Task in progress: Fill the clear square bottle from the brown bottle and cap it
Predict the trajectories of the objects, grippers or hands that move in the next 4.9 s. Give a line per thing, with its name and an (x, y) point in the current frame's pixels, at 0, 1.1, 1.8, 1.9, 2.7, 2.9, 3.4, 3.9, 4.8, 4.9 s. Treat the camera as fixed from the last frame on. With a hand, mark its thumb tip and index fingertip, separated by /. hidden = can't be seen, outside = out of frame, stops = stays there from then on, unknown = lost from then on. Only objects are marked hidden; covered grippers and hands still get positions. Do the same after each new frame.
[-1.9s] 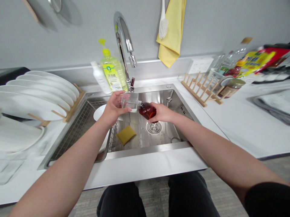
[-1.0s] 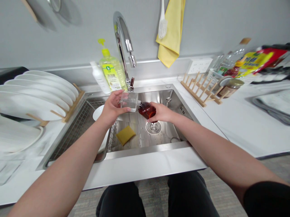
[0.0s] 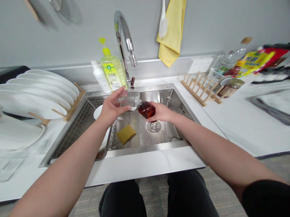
clear square bottle: (130, 100) (125, 97) (126, 92) (126, 92) (136, 85) (138, 83) (145, 78) (154, 75) (148, 78) (149, 78)
brown bottle: (147, 110) (145, 110) (146, 111) (146, 111) (147, 109) (147, 108) (150, 106) (153, 104) (150, 106) (150, 106)
left hand: (132, 110)/(124, 88) (126, 108)/(119, 80) (126, 106)/(122, 74) (126, 106)/(123, 74) (133, 101)/(133, 66) (136, 100)/(136, 63) (142, 94)/(142, 59) (149, 92)/(153, 57) (145, 95)/(148, 62) (145, 95)/(149, 62)
right hand: (147, 122)/(144, 107) (142, 124)/(140, 105) (140, 124)/(139, 104) (140, 124)/(139, 104) (140, 123)/(139, 101) (140, 122)/(140, 100) (141, 120)/(142, 98) stops

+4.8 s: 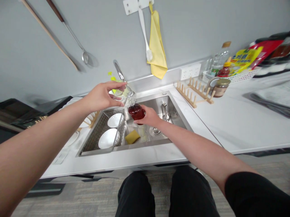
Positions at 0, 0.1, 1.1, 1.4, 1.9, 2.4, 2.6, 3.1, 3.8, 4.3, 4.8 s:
clear square bottle: (128, 96) (128, 96) (121, 107) (119, 111) (112, 113) (107, 141) (108, 141) (108, 141) (109, 141) (121, 145) (125, 147)
brown bottle: (136, 112) (137, 112) (139, 112) (139, 113) (145, 111) (155, 114) (176, 122) (225, 120) (220, 116) stops
left hand: (126, 106)/(128, 87) (126, 106)/(128, 87) (125, 113)/(118, 103) (118, 115)/(119, 106) (112, 117)/(114, 112) (110, 147)/(107, 138) (112, 148)/(108, 138) (111, 149)/(108, 139) (112, 150)/(109, 137) (121, 157)/(119, 139) (108, 149)/(110, 137)
right hand: (134, 123)/(134, 106) (134, 123)/(134, 106) (136, 122)/(135, 108) (136, 123)/(137, 108) (140, 118)/(144, 107) (148, 122)/(156, 109) (167, 131)/(176, 116) (211, 126)/(223, 114) (191, 146)/(193, 141) (119, 157)/(125, 133) (122, 157)/(129, 144)

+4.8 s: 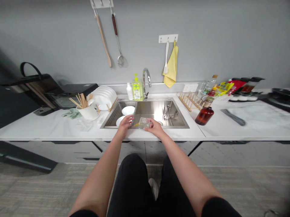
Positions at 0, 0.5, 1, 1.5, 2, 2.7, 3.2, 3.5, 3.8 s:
clear square bottle: (145, 124) (145, 124) (145, 124) (156, 145) (167, 163) (167, 177) (168, 181) stops
white pump cap: hidden hidden hidden (123, 136) (150, 161) (160, 173) (158, 172) (159, 177) (159, 178)
left hand: (133, 124)/(134, 117) (104, 123)/(103, 117) (101, 123)/(100, 119) (119, 140)/(117, 137) (150, 162)/(150, 159) (162, 177)/(169, 165) (162, 172)/(161, 159) (162, 183)/(165, 166) (157, 185)/(170, 173)
right hand: (143, 129)/(146, 123) (143, 129)/(146, 123) (143, 129)/(146, 123) (154, 154)/(158, 138) (165, 173)/(167, 153) (161, 186)/(164, 163) (161, 189)/(163, 164) (160, 189)/(163, 165) (160, 190)/(162, 167)

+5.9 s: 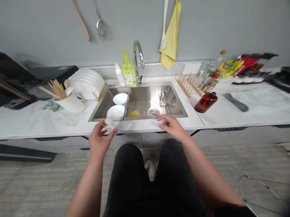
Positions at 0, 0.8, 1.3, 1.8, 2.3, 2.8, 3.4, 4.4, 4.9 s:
clear square bottle: (112, 126) (72, 119) (69, 119) (69, 119) (69, 119) (69, 119) (69, 119) (66, 119) (88, 133)
left hand: (116, 129)/(106, 121) (84, 118)/(73, 119) (121, 115)/(118, 112) (129, 115)/(128, 110) (127, 114)/(125, 111) (127, 113)/(125, 111) (94, 123)/(88, 120) (74, 123)/(62, 120) unknown
right hand: (157, 126)/(156, 118) (160, 120)/(161, 119) stops

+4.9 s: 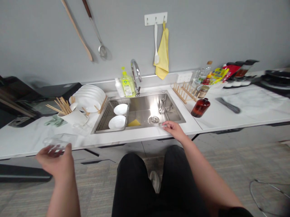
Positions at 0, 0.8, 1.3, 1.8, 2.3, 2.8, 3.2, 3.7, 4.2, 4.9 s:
clear square bottle: (92, 145) (168, 189) (171, 202) (168, 200) (166, 208) (165, 203) (163, 208) (162, 206) (158, 196) (154, 177)
white pump cap: hidden (173, 198) outside outside outside (166, 216) outside outside (156, 202) (143, 180)
right hand: (162, 128)/(162, 127) (164, 203)/(159, 164) outside/(159, 174) outside/(159, 176) outside/(157, 181) outside/(157, 179) outside/(151, 182) outside/(149, 182) (153, 214)/(152, 177) (150, 190)/(151, 167)

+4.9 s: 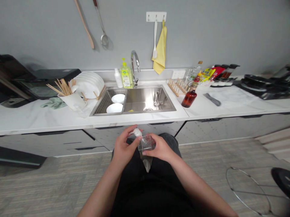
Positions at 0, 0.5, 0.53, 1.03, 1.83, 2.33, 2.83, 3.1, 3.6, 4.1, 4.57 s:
clear square bottle: (146, 143) (148, 140) (148, 140) (149, 140) (147, 137) (150, 119) (155, 121) (154, 121) (146, 129) (162, 137) (185, 121)
white pump cap: (138, 133) (139, 131) (140, 131) (141, 131) (120, 130) (60, 122) (69, 117) (72, 116) stops
left hand: (140, 137)/(137, 126) (142, 134)/(139, 125) (143, 134)/(139, 125) (144, 134)/(139, 125) (120, 132)/(116, 129) (59, 122)/(54, 126) (71, 116)/(66, 119) (64, 118)/(62, 122) (136, 138)/(133, 128) (161, 144)/(158, 131) (171, 121)/(172, 113)
right hand: (142, 154)/(144, 139) (143, 149)/(145, 137) (143, 149)/(145, 137) (144, 149)/(146, 137) (144, 144)/(145, 132) (147, 125)/(149, 116) (150, 125)/(153, 118) (150, 126)/(152, 118) (144, 137)/(144, 125) (160, 144)/(160, 131) (181, 125)/(183, 117)

